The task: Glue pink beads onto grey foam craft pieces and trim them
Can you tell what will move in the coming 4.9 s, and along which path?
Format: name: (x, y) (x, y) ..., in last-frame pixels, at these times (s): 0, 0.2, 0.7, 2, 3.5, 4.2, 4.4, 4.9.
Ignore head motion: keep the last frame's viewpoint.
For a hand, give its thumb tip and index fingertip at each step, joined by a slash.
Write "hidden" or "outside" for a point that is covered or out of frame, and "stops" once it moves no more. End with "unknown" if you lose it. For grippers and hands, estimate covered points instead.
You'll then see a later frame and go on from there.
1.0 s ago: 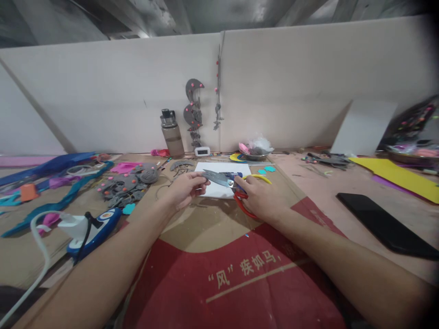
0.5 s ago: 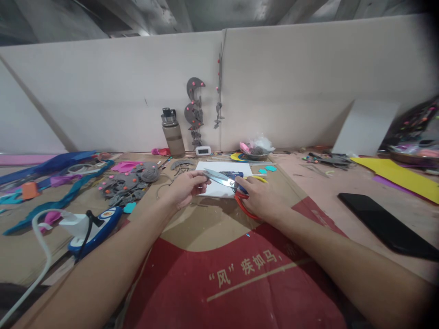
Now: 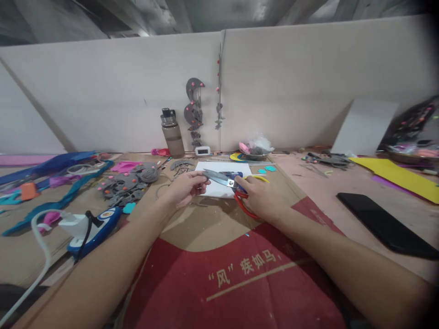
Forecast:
scissors with red and yellow handles: (237, 186) (238, 187) (238, 187) (236, 198) (231, 193) stops
left hand: (209, 179)/(208, 178) (209, 179)/(208, 179) (209, 179)/(207, 179) (191, 174)/(187, 182) (230, 197)/(226, 197) (230, 194)/(226, 197) (230, 194)/(226, 197) (229, 191)/(226, 196)
right hand: (242, 192)/(236, 181) (242, 192)/(236, 181) (241, 192)/(237, 182) (236, 204)/(235, 198) (229, 193)/(228, 199) stops

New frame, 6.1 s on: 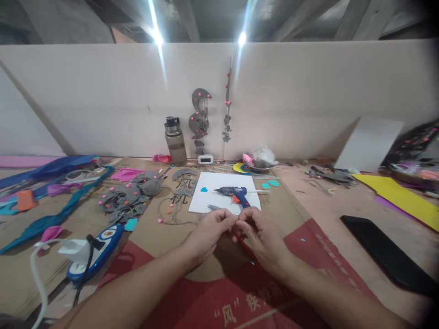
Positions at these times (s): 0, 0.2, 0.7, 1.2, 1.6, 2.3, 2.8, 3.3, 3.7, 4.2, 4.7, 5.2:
small grey foam cutout: hidden hidden (203, 219) (203, 219) (203, 219) (203, 219) (203, 219) (203, 219) (203, 219) (206, 219) (227, 223) (231, 224)
left hand: (237, 215)/(236, 228) (238, 217)/(237, 228) (200, 200)/(197, 195) (202, 200)/(203, 197) (184, 191)/(185, 185) (181, 194)/(179, 194) (199, 208)/(199, 207) (201, 221)/(207, 216) (199, 223)/(204, 218) (208, 221)/(206, 218) (228, 219)/(227, 218) (229, 227)/(232, 218)
right hand: (239, 221)/(240, 228) (239, 221)/(238, 227) (254, 203)/(257, 196) (257, 201)/(263, 197) (256, 200)/(260, 194) (250, 204)/(246, 205) (248, 207)/(245, 209) (247, 208)/(244, 212) (245, 211)/(242, 214) (240, 216)/(237, 217) (233, 228)/(230, 223) (241, 229)/(233, 231)

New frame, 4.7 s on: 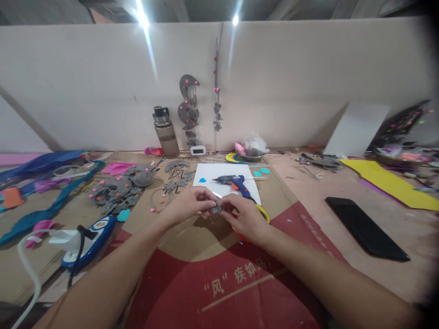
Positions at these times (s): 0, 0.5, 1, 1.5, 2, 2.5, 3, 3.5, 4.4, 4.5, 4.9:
small grey foam cutout: (216, 208) (219, 208) (219, 203) (220, 204) (220, 204) (217, 208) (223, 204) (221, 204) (222, 205) (222, 205) (199, 183)
left hand: (217, 205)/(217, 204) (217, 211)/(220, 203) (221, 207)/(218, 212) (218, 203)/(219, 211) (218, 203)/(219, 211) (222, 206)/(221, 212) (221, 205)/(223, 210) (219, 200)/(217, 207) (220, 203)/(219, 206) (220, 204)/(219, 206) (198, 183)/(196, 184)
right hand: (222, 213)/(219, 208) (229, 213)/(221, 215) (224, 201)/(225, 206) (224, 201)/(226, 206) (223, 200)/(226, 206) (219, 210)/(219, 205) (225, 200)/(224, 206) stops

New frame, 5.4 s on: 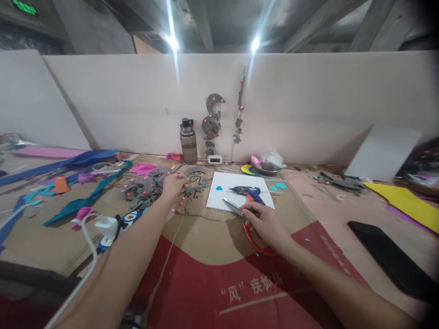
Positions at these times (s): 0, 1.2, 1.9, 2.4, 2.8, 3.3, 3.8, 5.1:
blue hot glue gun: (250, 192) (250, 192) (250, 192) (250, 192) (250, 192) (250, 192) (252, 185) (218, 176)
right hand: (243, 210)/(240, 212) (194, 199)/(197, 194) (194, 201)/(196, 196) (193, 202)/(194, 197) (200, 217)/(196, 207) (254, 198)/(259, 192) (254, 193)/(260, 199) (218, 186)/(220, 180)

